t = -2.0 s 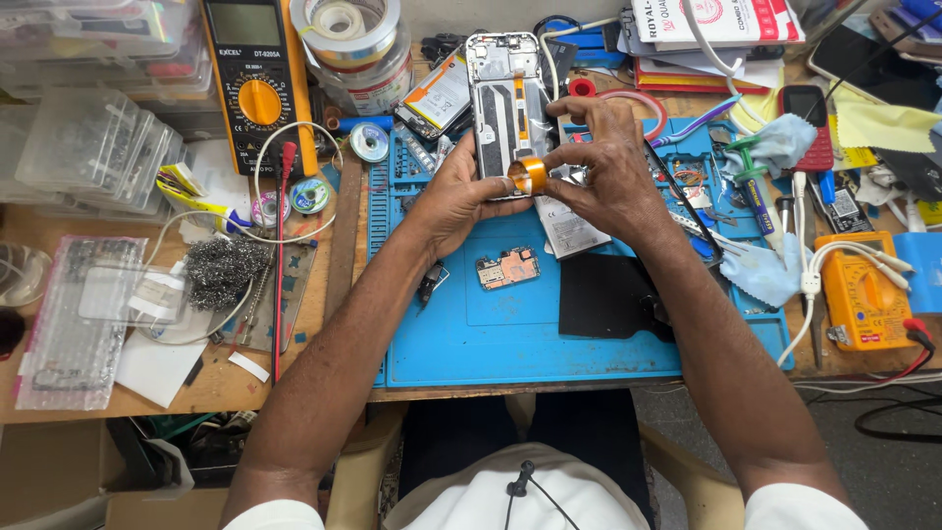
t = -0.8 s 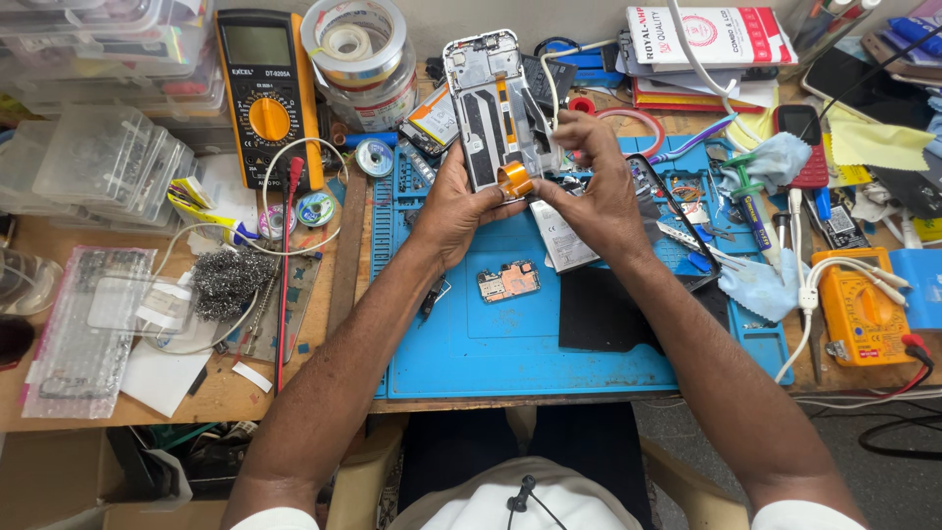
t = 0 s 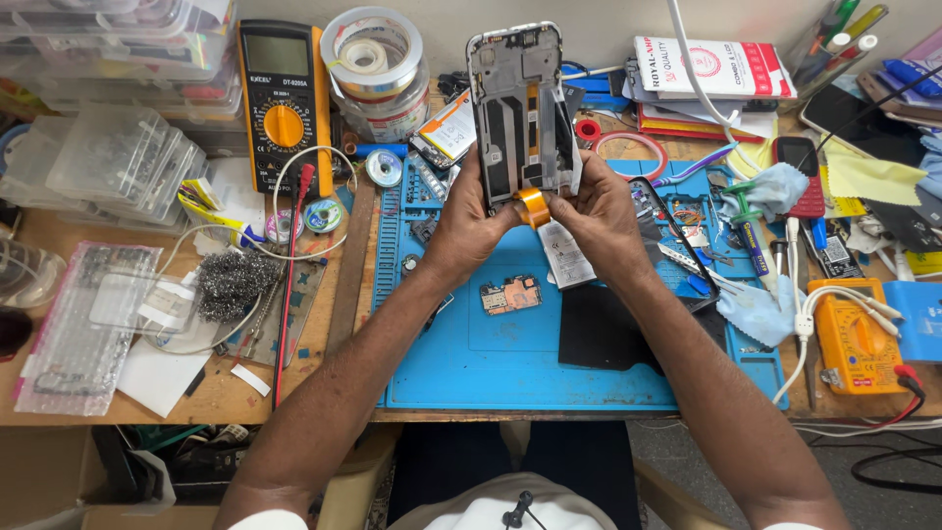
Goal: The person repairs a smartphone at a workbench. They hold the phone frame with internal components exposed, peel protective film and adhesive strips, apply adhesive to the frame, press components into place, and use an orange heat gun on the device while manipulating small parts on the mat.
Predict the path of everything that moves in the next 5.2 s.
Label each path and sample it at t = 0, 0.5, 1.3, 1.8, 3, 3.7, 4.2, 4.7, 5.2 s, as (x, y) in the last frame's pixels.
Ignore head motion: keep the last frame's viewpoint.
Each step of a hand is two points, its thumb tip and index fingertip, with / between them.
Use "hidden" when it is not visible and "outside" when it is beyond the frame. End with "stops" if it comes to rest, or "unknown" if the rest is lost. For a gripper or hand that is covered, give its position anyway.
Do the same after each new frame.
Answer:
opened smartphone frame with orange flex cable: (520, 115) (509, 121) (526, 111) (511, 121) (506, 135) (505, 142) (508, 132) stops
left hand: (528, 208)/(510, 138) (510, 199)/(505, 135) (506, 203)/(505, 129) (521, 199)/(510, 141) (506, 179)/(504, 143) (505, 185)/(508, 154) (516, 179)/(514, 149) (502, 169)/(520, 154) (499, 167)/(517, 150)
right hand: (543, 197)/(547, 162) (542, 203)/(572, 137) (545, 205)/(539, 198) (546, 185)/(577, 133) (560, 186)/(556, 151) (546, 189)/(565, 154) (543, 209)/(534, 201) (551, 206)/(532, 197) (547, 199)/(525, 192)

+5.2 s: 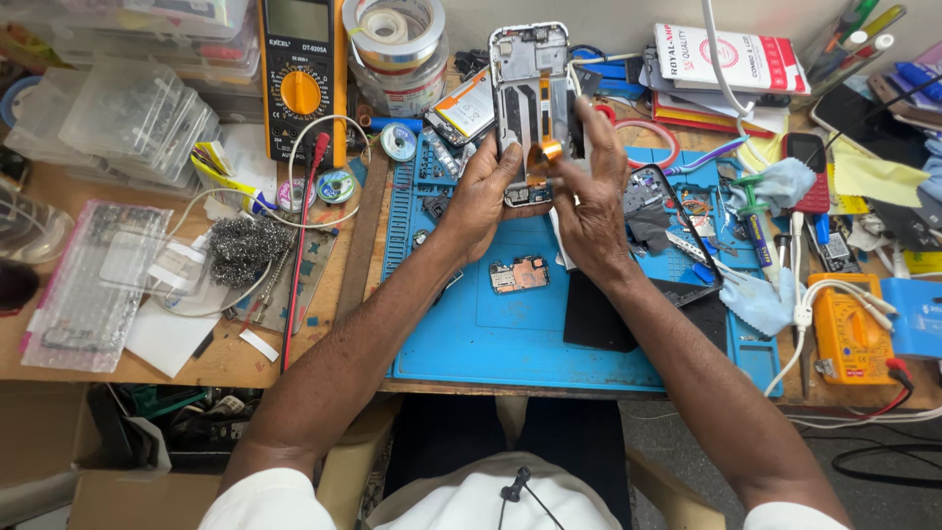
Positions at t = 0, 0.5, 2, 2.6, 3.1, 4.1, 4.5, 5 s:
opened smartphone frame with orange flex cable: (531, 115) (533, 117) (552, 134) (566, 144) (560, 142) (568, 161) (561, 174) (428, 94)
left hand: (514, 146)/(532, 132) (518, 169)/(534, 127) (540, 193)/(540, 138) (540, 207)/(545, 144) (539, 203)/(547, 146) (552, 204)/(553, 167) (550, 201)/(555, 169) (407, 77)/(409, 54)
right hand: (559, 182)/(537, 173) (564, 185)/(548, 161) (550, 184)/(550, 175) (557, 175)/(564, 165) (557, 172)/(564, 162) (577, 162)/(589, 140) (566, 160)/(602, 128) (638, 140)/(639, 129)

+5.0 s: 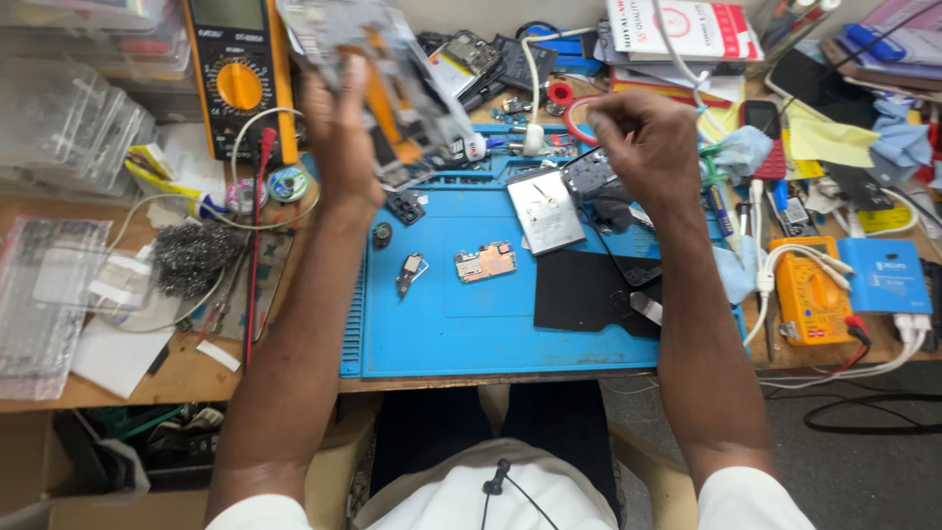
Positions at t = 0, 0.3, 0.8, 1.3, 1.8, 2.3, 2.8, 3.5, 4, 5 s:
opened smartphone frame with orange flex cable: (377, 81) (416, 101) (434, 124) (445, 126) (455, 142) (461, 155) (494, 163) (496, 167) (494, 169) (493, 178)
small copper-shielded phone motherboard: (484, 262) (484, 262) (499, 258) (537, 226) (519, 295) (532, 303) (584, 91) (500, 105) (501, 112) (495, 120)
left hand: (352, 64)/(352, 39) (369, 64)/(374, 50) (429, 83)/(428, 69) (443, 105)/(442, 72) (451, 114)/(449, 95) (454, 118)/(463, 113) (496, 145)/(498, 116) (499, 149)/(498, 124) (497, 152)/(494, 123) (470, 120)/(471, 116)
right hand: (596, 117)/(597, 106) (531, 264)/(520, 234) (517, 259)/(515, 249) (564, 241)/(559, 230) (541, 343)/(534, 310) (557, 327)/(495, 273) (615, 99)/(614, 78) (519, 107)/(524, 85) (514, 109)/(518, 91) (509, 124)/(517, 107)

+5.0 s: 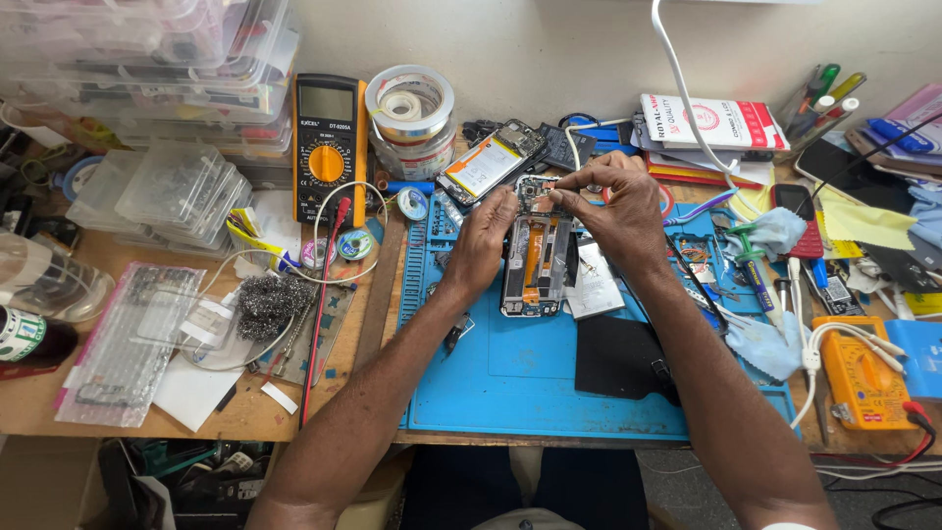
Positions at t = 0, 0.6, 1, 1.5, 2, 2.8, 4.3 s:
small copper-shielded phone motherboard: (540, 196) (536, 196) (532, 197) (529, 193) (535, 196) (523, 189) (522, 190)
right hand: (553, 200)/(560, 185) (555, 200)/(552, 175) (554, 202)/(552, 180) (521, 224)/(539, 163) (529, 213)/(539, 168) (535, 226)/(541, 217) (532, 218)/(534, 209)

